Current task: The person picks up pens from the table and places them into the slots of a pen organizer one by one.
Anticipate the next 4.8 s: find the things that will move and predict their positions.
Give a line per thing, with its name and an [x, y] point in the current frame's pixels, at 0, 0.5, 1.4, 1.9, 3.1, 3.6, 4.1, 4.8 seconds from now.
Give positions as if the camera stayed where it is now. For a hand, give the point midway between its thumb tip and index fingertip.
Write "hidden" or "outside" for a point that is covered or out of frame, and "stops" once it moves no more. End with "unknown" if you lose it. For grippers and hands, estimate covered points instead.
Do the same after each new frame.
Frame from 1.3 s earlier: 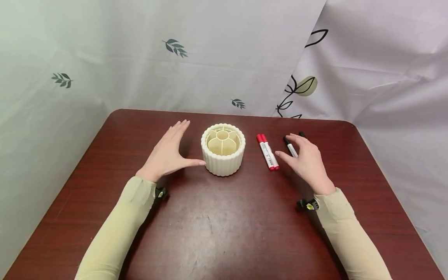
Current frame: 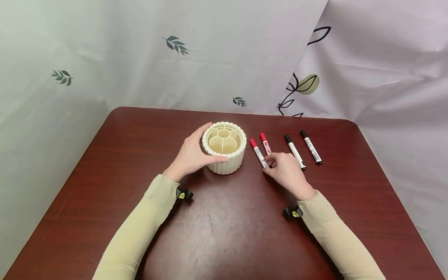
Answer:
red-capped white marker: [259, 155] [260, 151] [255, 121] [236, 138] [221, 127] stops
red-capped white marker: [268, 149] [268, 149] [268, 149] [268, 149] [268, 149] [265, 150] [275, 136] [255, 117]
right hand: [263, 166] [265, 160] [267, 108] [235, 125] [272, 148] [271, 159] [287, 129] [267, 100]

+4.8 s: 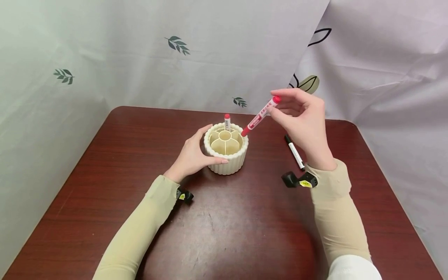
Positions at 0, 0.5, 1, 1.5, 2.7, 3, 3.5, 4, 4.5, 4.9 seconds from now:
red-capped white marker: [260, 116] [241, 136] [240, 135] [234, 126] stops
black-capped white marker: [295, 153] [295, 153] [295, 153] [295, 153] [295, 153] [295, 153] [294, 152] [295, 148] [293, 142] [289, 144]
right hand: [269, 100] [238, 126] [239, 125] [261, 128] [300, 147] [296, 156] [296, 159] [300, 155] [299, 148] [297, 146]

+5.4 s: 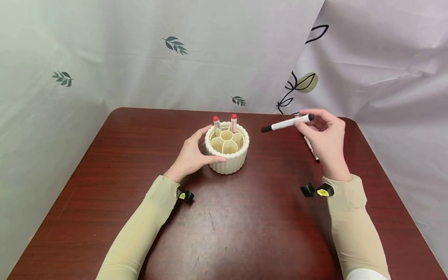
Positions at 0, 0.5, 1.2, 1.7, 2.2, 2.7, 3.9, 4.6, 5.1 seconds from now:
black-capped white marker: [288, 123] [265, 120] [241, 137] [241, 138] [249, 136] stops
black-capped white marker: [311, 148] [311, 148] [311, 148] [311, 148] [311, 148] [311, 148] [310, 144] [314, 138] [308, 134]
right hand: [297, 116] [272, 109] [239, 130] [242, 130] [277, 137] [306, 136] [313, 153] [327, 136] [324, 130]

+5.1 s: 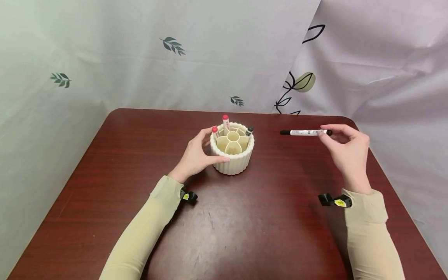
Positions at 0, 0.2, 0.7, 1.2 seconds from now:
black-capped white marker: [306, 132] [305, 131] [297, 131] [267, 133]
right hand: [322, 129] [321, 128] [314, 124] [277, 122]

